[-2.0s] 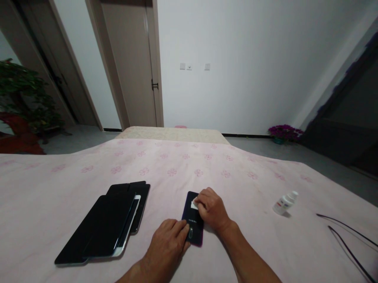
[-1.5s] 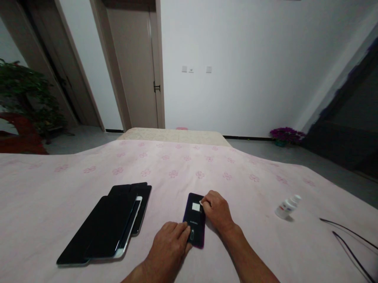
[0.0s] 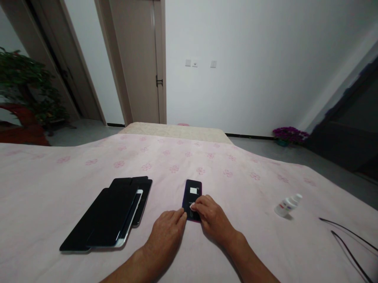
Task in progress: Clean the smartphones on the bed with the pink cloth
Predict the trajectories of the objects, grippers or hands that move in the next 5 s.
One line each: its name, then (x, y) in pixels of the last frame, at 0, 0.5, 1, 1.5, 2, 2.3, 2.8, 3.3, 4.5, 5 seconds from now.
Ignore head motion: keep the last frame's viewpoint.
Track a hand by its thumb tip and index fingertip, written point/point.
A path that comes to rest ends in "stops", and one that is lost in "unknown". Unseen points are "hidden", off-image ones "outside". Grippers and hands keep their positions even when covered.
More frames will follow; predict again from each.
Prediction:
small pink cloth: (193, 206) (193, 208) (191, 209) (191, 211) (190, 212) (190, 206) (193, 207) (190, 207) (194, 214) (202, 202)
left hand: (177, 222)/(187, 215) (177, 223)/(187, 215) (177, 222)/(187, 215) (177, 222)/(186, 215) (177, 222)/(187, 216) (178, 222)/(187, 215) (177, 222)/(187, 215) (179, 222)/(187, 215) (185, 222)/(190, 207) (195, 219)/(192, 200)
right hand: (201, 211)/(190, 211) (202, 215)/(191, 216) (200, 217)/(192, 219) (200, 218)/(192, 221) (198, 217)/(191, 221) (196, 212)/(189, 216) (201, 212)/(193, 215) (197, 215)/(189, 216) (202, 218)/(196, 224) (208, 201)/(200, 199)

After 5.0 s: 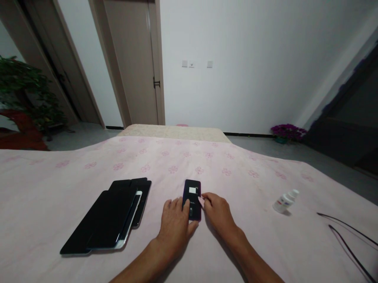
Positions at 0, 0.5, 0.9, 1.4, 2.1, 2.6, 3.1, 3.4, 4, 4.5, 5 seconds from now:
dark purple smartphone: (191, 200) (191, 195) (189, 195) (187, 201) (188, 203) (184, 206) (183, 200) (189, 194) (174, 203) (178, 206) (181, 205)
small pink cloth: (201, 201) (205, 204) (183, 206) (191, 198) (200, 196) (201, 195) (205, 194) (208, 184) (183, 199) (179, 201) (188, 193)
left hand: (195, 218)/(191, 200) (194, 212)/(191, 194) (175, 211)/(178, 209) (176, 214)/(180, 210) (175, 215)/(179, 211) (172, 212)/(178, 213) (169, 207)/(173, 202) (175, 208)/(179, 203) (172, 206)/(174, 204) (170, 209)/(171, 210) (175, 213)/(173, 212)
right hand: (207, 199)/(199, 198) (203, 193)/(199, 193) (190, 209)/(183, 204) (198, 203)/(188, 196) (202, 192)/(196, 193) (199, 190)/(195, 193) (203, 186)/(200, 188) (208, 178)/(204, 174) (189, 201)/(179, 192) (189, 206)/(175, 197) (197, 200)/(184, 191)

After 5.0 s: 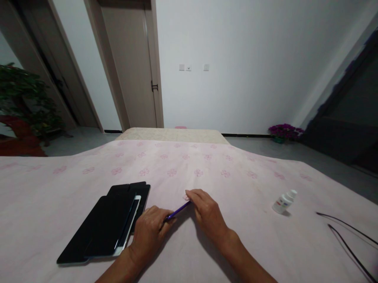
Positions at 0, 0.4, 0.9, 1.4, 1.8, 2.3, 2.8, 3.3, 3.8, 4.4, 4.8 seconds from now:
dark purple smartphone: (180, 209) (180, 207) (180, 208) (180, 206) (178, 205) (175, 203) (171, 208) (166, 204) (174, 210) (177, 210) (178, 206)
small pink cloth: (187, 197) (187, 198) (192, 194) (202, 199) (192, 191) (189, 193) (181, 208) (182, 218) (191, 195) (200, 207) (192, 205)
left hand: (174, 217)/(172, 217) (175, 218)/(171, 217) (175, 218)/(171, 219) (174, 217)/(171, 218) (171, 212)/(173, 209) (172, 211)/(169, 217) (169, 212)/(170, 212) (168, 207)/(167, 206) (164, 208)/(165, 206) (167, 213)/(171, 205) (171, 215)/(175, 197)
right hand: (196, 204)/(183, 195) (198, 206)/(184, 196) (198, 199)/(187, 191) (199, 188)/(196, 186) (196, 194)/(188, 186) (193, 195)/(183, 187) (179, 204)/(172, 204) (181, 205)/(174, 201) (196, 198)/(187, 190) (196, 195)/(193, 202) (192, 197)/(185, 191)

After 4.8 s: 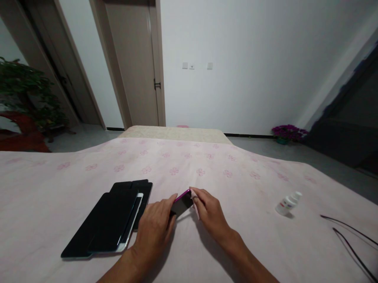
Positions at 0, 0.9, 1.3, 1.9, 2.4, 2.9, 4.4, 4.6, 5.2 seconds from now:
dark purple smartphone: (180, 204) (173, 208) (173, 210) (172, 211) stops
left hand: (173, 213)/(177, 196) (171, 212)/(169, 189) (172, 215)/(169, 192) (172, 214)/(169, 193) (172, 214)/(171, 193) stops
right hand: (195, 196)/(187, 190) (199, 205)/(186, 193) (191, 204)/(184, 196) (194, 204)/(186, 196) (192, 205)/(186, 201) (192, 205)/(188, 200) (191, 207)/(187, 203) stops

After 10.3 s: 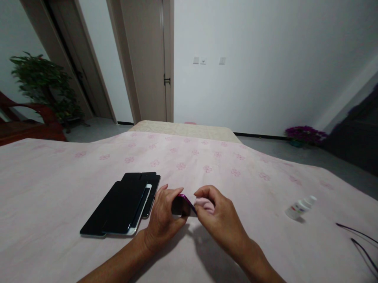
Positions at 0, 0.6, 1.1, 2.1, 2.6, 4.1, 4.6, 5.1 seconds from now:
dark purple smartphone: (182, 206) (182, 207) (182, 206) (183, 206) (183, 207) (179, 202) (171, 196) (173, 194)
small pink cloth: (205, 204) (203, 206) (204, 206) (203, 206) (203, 207) (203, 203) (196, 211) (193, 206)
left hand: (182, 206)/(182, 190) (183, 207)/(182, 191) (182, 207)/(182, 190) (182, 208)/(183, 190) (182, 208)/(183, 191) (188, 208)/(176, 186) (179, 200)/(166, 181) (175, 191)/(164, 180)
right hand: (201, 203)/(196, 197) (200, 206)/(195, 199) (201, 205)/(196, 200) (202, 205)/(196, 202) (203, 206)/(197, 204) (201, 202)/(197, 199) (191, 199)/(190, 195) (191, 209)/(184, 200)

